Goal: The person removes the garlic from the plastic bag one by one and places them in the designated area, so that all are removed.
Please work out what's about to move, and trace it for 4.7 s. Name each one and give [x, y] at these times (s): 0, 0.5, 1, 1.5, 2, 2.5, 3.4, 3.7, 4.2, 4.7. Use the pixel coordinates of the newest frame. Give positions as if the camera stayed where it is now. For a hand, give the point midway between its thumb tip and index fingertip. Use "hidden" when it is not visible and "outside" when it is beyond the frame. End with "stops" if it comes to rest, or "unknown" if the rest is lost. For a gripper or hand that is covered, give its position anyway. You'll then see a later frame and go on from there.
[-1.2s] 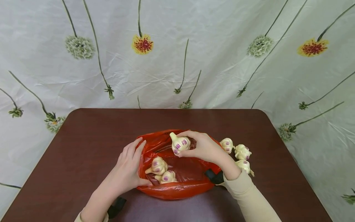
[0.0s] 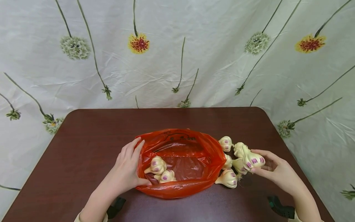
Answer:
white garlic bulb with purple marks: [254, 161] [255, 182] [247, 184] stops
right hand: [244, 159] [247, 179] [239, 182] [243, 177] [228, 161] [198, 144] [160, 153] [153, 158] [150, 162] [147, 163]

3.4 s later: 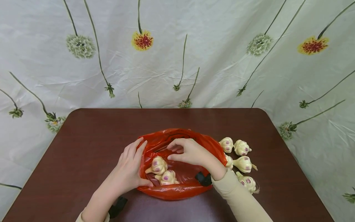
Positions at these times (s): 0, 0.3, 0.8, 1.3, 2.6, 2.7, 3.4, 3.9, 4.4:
white garlic bulb with purple marks: [159, 165] [159, 165] [158, 165] [158, 165] [198, 126] [205, 123] [218, 124] [216, 132] [214, 136]
right hand: [161, 154] [155, 159] [151, 162] [148, 164] [190, 125] [197, 121] [211, 123] [208, 130] [209, 133]

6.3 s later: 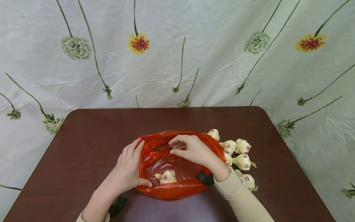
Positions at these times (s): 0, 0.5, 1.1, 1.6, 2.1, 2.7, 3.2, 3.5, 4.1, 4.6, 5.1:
white garlic bulb with purple marks: [168, 176] [168, 176] [167, 178] [165, 179] [166, 173] [179, 147] [219, 114] [227, 116] [228, 127] [225, 133] [223, 135]
right hand: [164, 148] [160, 161] [156, 176] [157, 181] [156, 176] [169, 147] [209, 115] [218, 115] [220, 126] [218, 131] [218, 130]

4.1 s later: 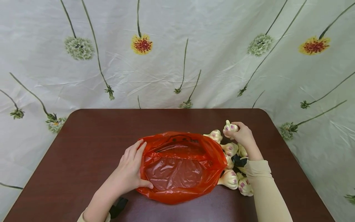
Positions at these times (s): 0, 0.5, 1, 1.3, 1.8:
white garlic bulb with purple marks: [230, 129] [227, 135] stops

